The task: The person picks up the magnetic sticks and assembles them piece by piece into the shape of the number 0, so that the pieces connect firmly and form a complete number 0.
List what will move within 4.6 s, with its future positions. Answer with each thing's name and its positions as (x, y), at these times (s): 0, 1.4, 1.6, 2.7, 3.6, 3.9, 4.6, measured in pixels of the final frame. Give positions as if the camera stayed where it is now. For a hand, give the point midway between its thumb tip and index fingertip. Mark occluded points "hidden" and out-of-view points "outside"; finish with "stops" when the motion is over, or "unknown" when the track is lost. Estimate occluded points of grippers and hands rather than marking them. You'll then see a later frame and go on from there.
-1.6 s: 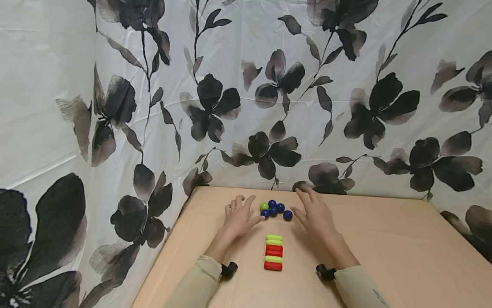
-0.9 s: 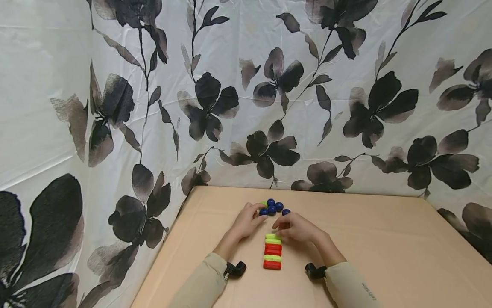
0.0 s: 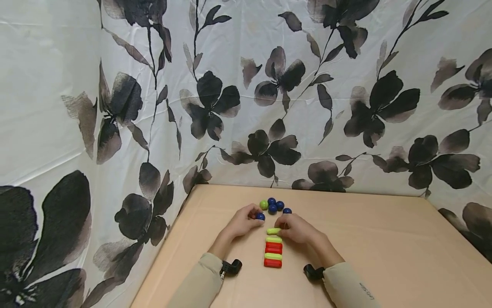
lime green magnetic stick: (274, 231) (275, 224) stops
right hand: (275, 233) (281, 220) (284, 212) (283, 216) (283, 223) (282, 222) (284, 217)

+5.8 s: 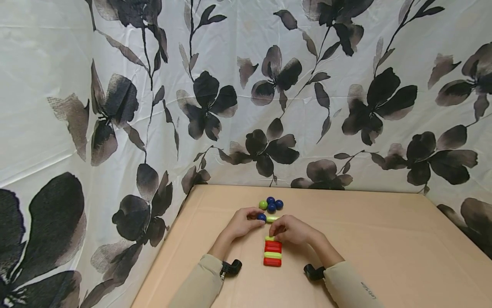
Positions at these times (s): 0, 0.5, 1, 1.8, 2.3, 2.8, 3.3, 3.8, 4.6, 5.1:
lime green magnetic stick: (272, 239) (274, 236) (280, 236) (285, 234) stops
right hand: (272, 240) (275, 239) (278, 241) (284, 239) (284, 236) (283, 234) (283, 233) (283, 231) (284, 220) (284, 219)

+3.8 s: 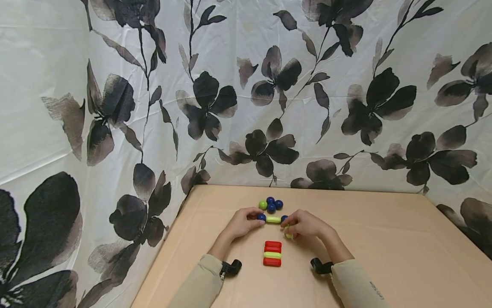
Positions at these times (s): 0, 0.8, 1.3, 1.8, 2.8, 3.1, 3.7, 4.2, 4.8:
red magnetic stick: (273, 244) (273, 244) (273, 244) (273, 244) (273, 244) (275, 245) (275, 244) (275, 236) (270, 230)
left hand: (263, 219) (263, 219) (262, 217) (260, 215) (275, 245) (276, 247) (276, 249) (276, 240) (274, 230)
right hand: (282, 232) (283, 220) stops

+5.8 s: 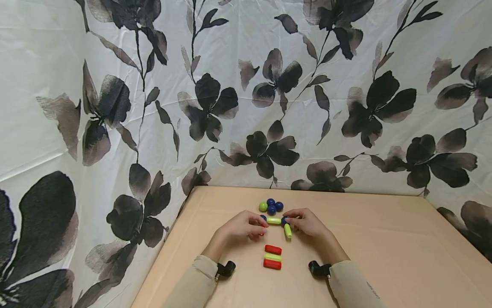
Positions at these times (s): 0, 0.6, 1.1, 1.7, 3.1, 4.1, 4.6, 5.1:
blue magnetic ball: (279, 206) (279, 206) (279, 206) (279, 206) (279, 206) (282, 209) (286, 204) (292, 207)
left hand: (265, 232) (265, 232) (265, 232) (262, 218) stops
right hand: (285, 219) (285, 219) (284, 219) (284, 220) (280, 203) (278, 209) (282, 205) (288, 209)

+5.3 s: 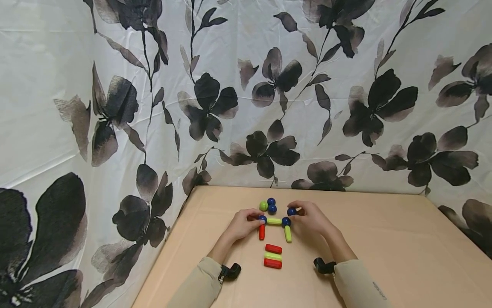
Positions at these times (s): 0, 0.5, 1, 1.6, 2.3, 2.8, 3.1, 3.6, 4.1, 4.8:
blue magnetic ball: (291, 212) (291, 216) (290, 223) (287, 238) (288, 246) stops
right hand: (288, 213) (288, 218) (286, 227) (284, 243) (287, 251) (288, 251) (288, 249) (286, 247) (283, 217) (278, 222)

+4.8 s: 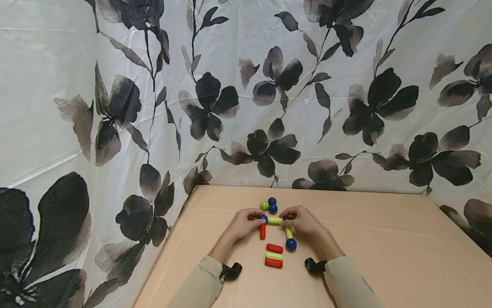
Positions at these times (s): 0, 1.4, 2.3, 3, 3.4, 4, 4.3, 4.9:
lime green magnetic ball: (264, 205) (266, 204) (257, 203) (257, 226) (260, 237) stops
left hand: (263, 218) (266, 200) (257, 202) (258, 229) (262, 240) (266, 242) stops

